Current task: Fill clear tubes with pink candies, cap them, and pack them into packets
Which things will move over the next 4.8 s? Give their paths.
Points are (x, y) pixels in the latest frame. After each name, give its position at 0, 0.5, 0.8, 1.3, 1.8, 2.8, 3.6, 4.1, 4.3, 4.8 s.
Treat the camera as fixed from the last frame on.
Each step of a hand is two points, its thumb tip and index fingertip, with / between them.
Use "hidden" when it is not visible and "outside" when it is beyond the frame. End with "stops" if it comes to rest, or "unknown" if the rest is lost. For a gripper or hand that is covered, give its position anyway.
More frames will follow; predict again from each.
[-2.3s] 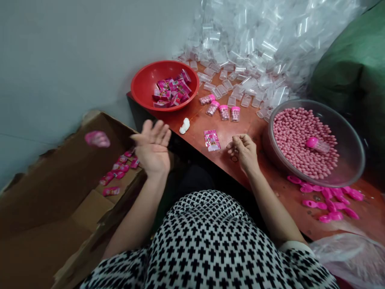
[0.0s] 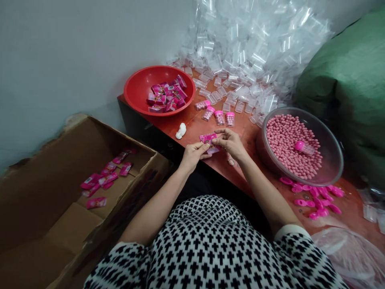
pink printed packet: (208, 138) (200, 137) (199, 136) (208, 135) (212, 130) (217, 131) (220, 137) (216, 137) stops
candy tube with pink cap: (220, 117) (221, 114) (221, 141) (217, 148) (217, 147) (220, 150) (222, 154) (218, 152) stops
left hand: (213, 145)/(211, 149) (205, 137)/(201, 142) (198, 131)/(197, 135) (210, 131)/(208, 137) (222, 136)/(216, 144) (226, 141)/(223, 144) (229, 145)/(223, 153) (226, 146)/(221, 150) stops
right hand: (211, 140)/(215, 133) (220, 117)/(221, 119) (221, 140)/(221, 147) (217, 149)/(216, 152) (218, 150)/(215, 151) (222, 150)/(217, 153) (224, 151)/(220, 156) (221, 159)/(222, 155) stops

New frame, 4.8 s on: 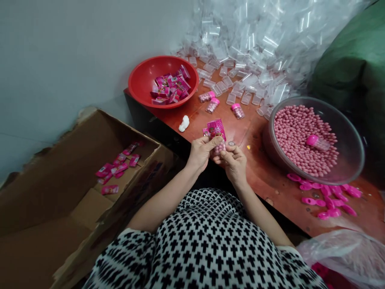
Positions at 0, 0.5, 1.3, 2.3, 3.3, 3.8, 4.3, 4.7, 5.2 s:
pink printed packet: (216, 130) (217, 133) (115, 154) hidden hidden hidden hidden hidden hidden
candy tube with pink cap: (219, 145) (218, 139) (115, 155) hidden hidden hidden hidden hidden hidden
pink printed packet: (206, 132) (206, 132) (206, 132) (212, 135) (212, 137) (215, 140) (209, 144) (205, 138) (216, 136)
candy tube with pink cap: (238, 111) (238, 111) (238, 111) (238, 111) (229, 127) (233, 129) (226, 133) (230, 148) (224, 152)
left hand: (227, 137)/(220, 144) (226, 143)/(220, 149) (194, 134)/(188, 128) (216, 133)/(212, 138) (208, 133)/(209, 137) (192, 126)/(190, 123) (214, 143)/(212, 146) (210, 135)/(206, 141) (221, 134)/(217, 142)
right hand: (220, 151)/(224, 150) (219, 150)/(225, 147) (222, 139)/(225, 145) (221, 121)/(223, 119) (216, 134)/(225, 133) (218, 136)/(227, 136) (213, 140)/(222, 139) (223, 149)/(224, 152) (218, 153)/(221, 159)

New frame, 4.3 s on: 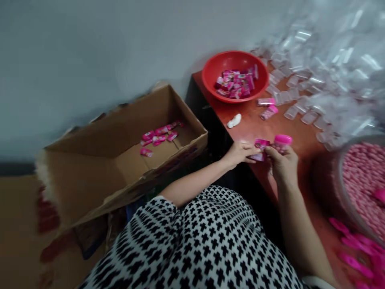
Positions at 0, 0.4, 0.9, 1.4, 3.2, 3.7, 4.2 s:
pink printed packet: (260, 149) (261, 142) (277, 145) (289, 146) hidden hidden hidden
candy tube with pink cap: (282, 145) (282, 161) (273, 163) (279, 163) hidden hidden hidden
left hand: (265, 150)/(260, 152) (261, 140)/(254, 145) (278, 144)/(268, 150) (292, 158)/(277, 162) (223, 74)/(223, 78) (222, 84)/(223, 80) unknown
right hand: (264, 147)/(272, 149) (276, 160)/(270, 163) (267, 162)/(264, 168) (270, 162)/(267, 167) (256, 137)/(255, 146) (255, 138)/(252, 146) (255, 141)/(252, 147)

